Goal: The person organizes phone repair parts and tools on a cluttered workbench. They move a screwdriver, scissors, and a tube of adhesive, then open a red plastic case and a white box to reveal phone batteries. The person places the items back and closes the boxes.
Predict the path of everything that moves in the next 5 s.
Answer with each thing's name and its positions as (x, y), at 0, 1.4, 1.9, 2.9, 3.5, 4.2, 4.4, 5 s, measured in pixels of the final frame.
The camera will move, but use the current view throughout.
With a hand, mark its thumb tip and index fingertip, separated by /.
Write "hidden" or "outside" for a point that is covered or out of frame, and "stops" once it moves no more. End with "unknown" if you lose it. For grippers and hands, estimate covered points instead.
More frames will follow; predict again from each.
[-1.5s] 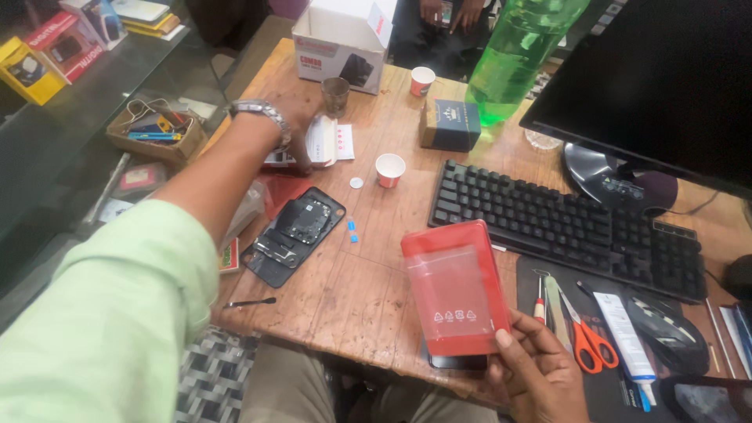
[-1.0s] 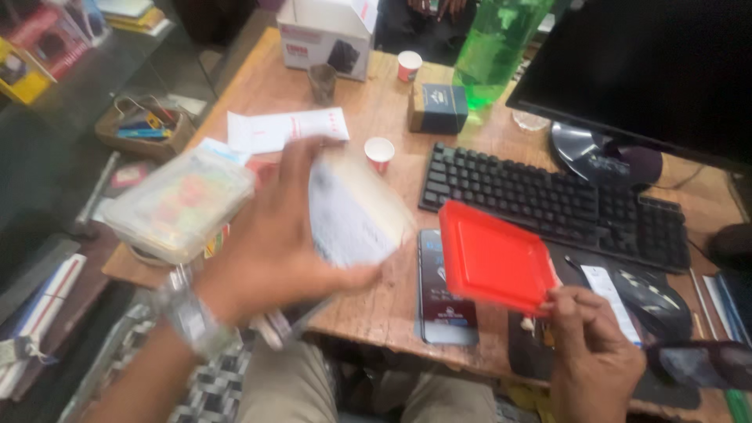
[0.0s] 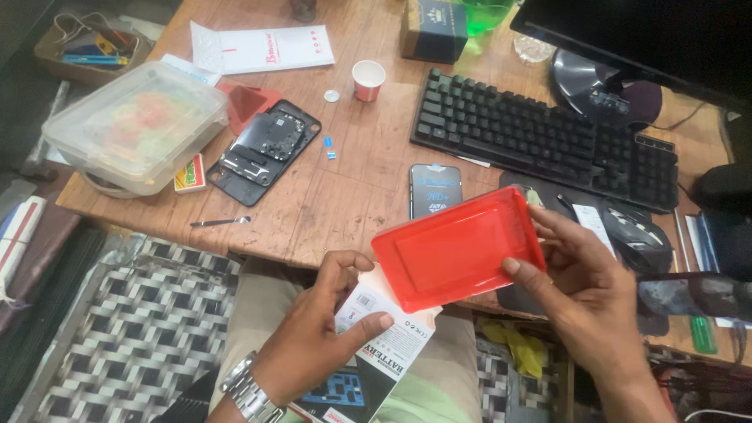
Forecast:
red plastic tray: (458, 249) (501, 127) (442, 161) (403, 212) hidden hidden hidden hidden
white and red battery box: (367, 352) (406, 200) (401, 205) (397, 305) (386, 362) (384, 200) (381, 207) (378, 213)
left hand: (387, 318)/(370, 263) (412, 196)/(386, 146) (405, 204)/(381, 150) (389, 244)/(369, 200) (359, 357)/(364, 322) (362, 160)/(358, 134) (362, 165)/(358, 146) (360, 161)/(355, 146)
right hand: (515, 267)/(530, 208) (575, 161)/(556, 91) (470, 190)/(458, 149) (453, 239)/(443, 223) (436, 360)/(418, 330) (418, 158)/(436, 130) (415, 166)/(416, 154) (413, 165)/(409, 152)

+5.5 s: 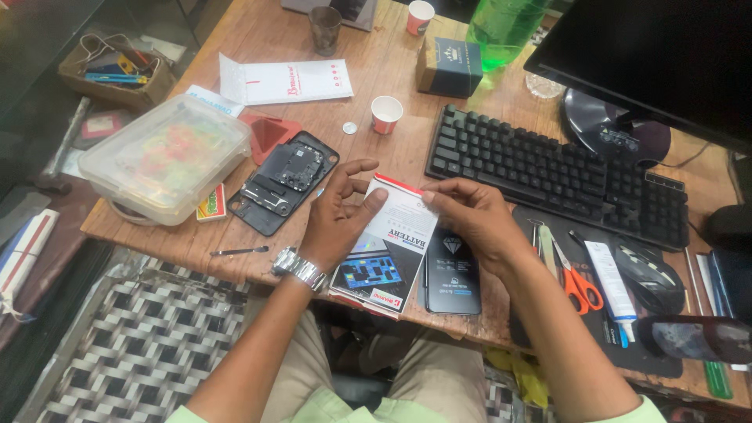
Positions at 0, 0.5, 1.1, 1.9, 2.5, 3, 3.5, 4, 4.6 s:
white and red battery box: (385, 247) (388, 273) (398, 377) (399, 380) (391, 231) (414, 193) (420, 95) (417, 248) (415, 221)
left hand: (383, 196)/(372, 163) (383, 205)/(383, 194) (380, 322)/(383, 327) (382, 343)/(387, 336) (348, 251)/(350, 224) (376, 228)/(369, 173) (349, 120)/(338, 70) (412, 304)/(393, 234) (440, 270)/(412, 161)
right hand: (430, 198)/(425, 195) (438, 213)/(436, 216) (442, 335)/(432, 333) (451, 353)/(439, 334) (441, 293)/(428, 261) (452, 204)/(502, 126) (497, 104)/(492, 86) (458, 221)/(443, 202) (452, 230)/(448, 199)

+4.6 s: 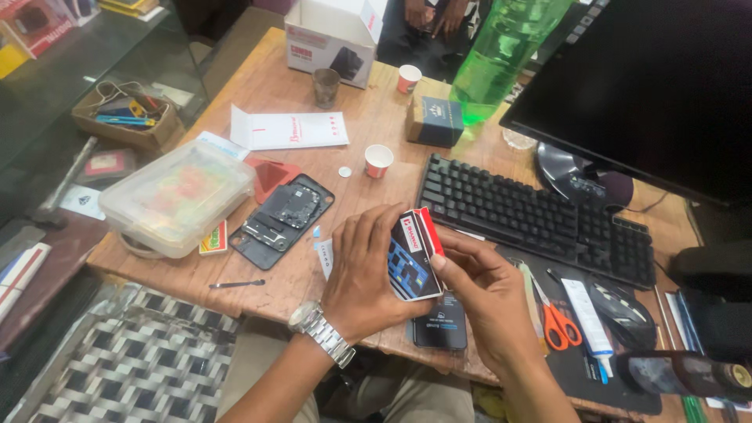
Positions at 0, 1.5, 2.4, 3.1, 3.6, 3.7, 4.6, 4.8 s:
white and red battery box: (405, 256) (419, 261) (410, 260) (410, 258) (408, 259) (410, 262) (366, 269) (368, 269)
left hand: (428, 302)/(402, 203) (443, 289)/(430, 196) (440, 298)/(428, 232) (432, 298)/(417, 230) (441, 297)/(418, 225) (442, 291)/(411, 216) (348, 269)/(328, 258) (347, 270)/(330, 255)
right hand: (438, 264)/(435, 237) (427, 280)/(435, 242) (456, 276)/(450, 262) (447, 288)/(445, 265) (431, 293)/(433, 276) (426, 287)/(435, 272) (382, 209)/(387, 190) (343, 169)/(330, 149)

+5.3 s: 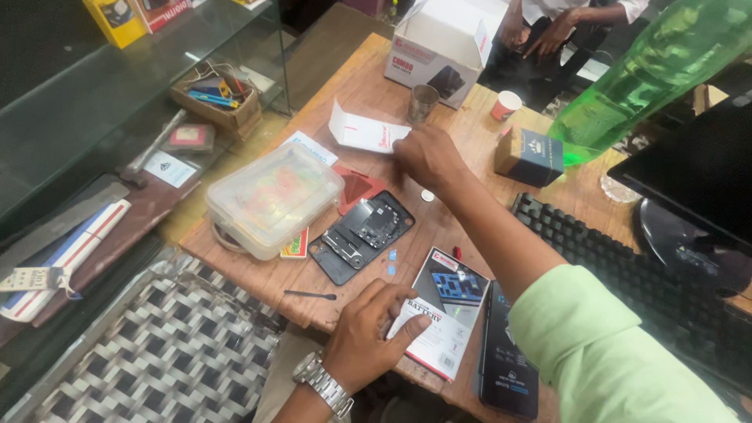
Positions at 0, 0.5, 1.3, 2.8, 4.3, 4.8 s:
white and red battery box: (439, 313) (488, 308) stops
white sleeve with red print: (374, 134) (432, 215) (446, 299) (450, 296) (459, 294) (459, 294)
clear plastic lidded container: (275, 199) (275, 199) (275, 199) (406, 140) (384, 144) (384, 144)
small brownish drinking glass: (421, 105) (421, 105) (421, 105) (421, 105) (433, 110) (464, 134)
left hand: (427, 323)/(412, 297) (436, 297)/(424, 253) (403, 281)/(395, 239) (371, 162)/(392, 104) (353, 211)/(343, 140) (380, 222)/(377, 162)
right hand: (405, 151)/(406, 154) (463, 287)/(473, 275) (438, 362)/(447, 315) (443, 375)/(459, 311) (429, 117)/(443, 110) (468, 143)/(475, 132)

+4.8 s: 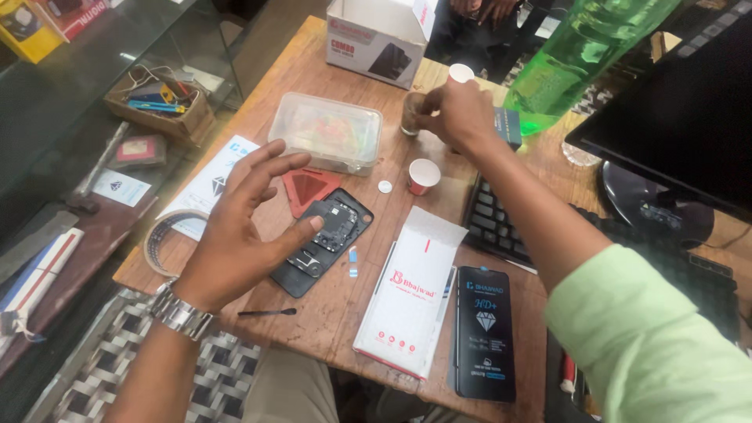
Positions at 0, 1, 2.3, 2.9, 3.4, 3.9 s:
white sleeve with red print: (411, 291) (422, 300) (395, 311) stops
small brownish drinking glass: (414, 114) (441, 141) stops
red and white paper cup: (423, 176) (459, 193) (452, 210) stops
disassembled black phone: (323, 239) (323, 239) (323, 239) (317, 248) (342, 265) (332, 267)
colorful matchbox: (240, 265) (240, 265) (240, 265) (240, 265) (240, 265) (226, 272)
left hand: (318, 228)/(304, 161) (406, 343)/(396, 288) (259, 307)/(245, 269) (292, 310)/(277, 281) (324, 338)/(311, 307) (195, 289)/(177, 264)
right hand: (419, 123)/(425, 111) (459, 207)/(440, 177) (372, 224)/(370, 202) (376, 208)/(370, 200) (389, 211)/(382, 202) (226, 293)/(218, 248)

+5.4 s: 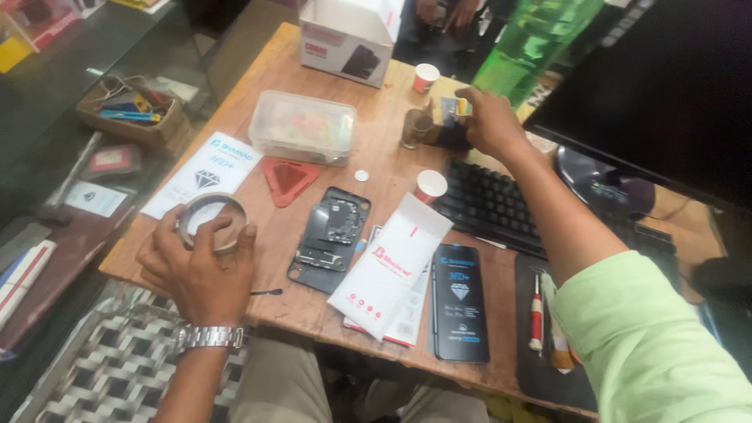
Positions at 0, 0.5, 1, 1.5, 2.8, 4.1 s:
roll of clear tape: (213, 224) (213, 220) (215, 218) (208, 225) (185, 244) (206, 241)
red triangular tray: (288, 179) (288, 179) (276, 169) (282, 203) (273, 213) (273, 213)
white sleeve with blue print and diamond logo: (206, 179) (206, 179) (206, 179) (206, 179) (324, 107) (370, 284)
left hand: (249, 233)/(224, 234) (259, 233)/(236, 233) (250, 235)/(237, 238) (246, 239)/(227, 239) (228, 261)/(198, 242) (364, 281)/(365, 271)
right hand: (465, 123)/(460, 94) (327, 170)/(310, 149) (307, 167)/(288, 168) (298, 201)/(282, 188) (364, 116)/(365, 102) (423, 327)/(428, 297)

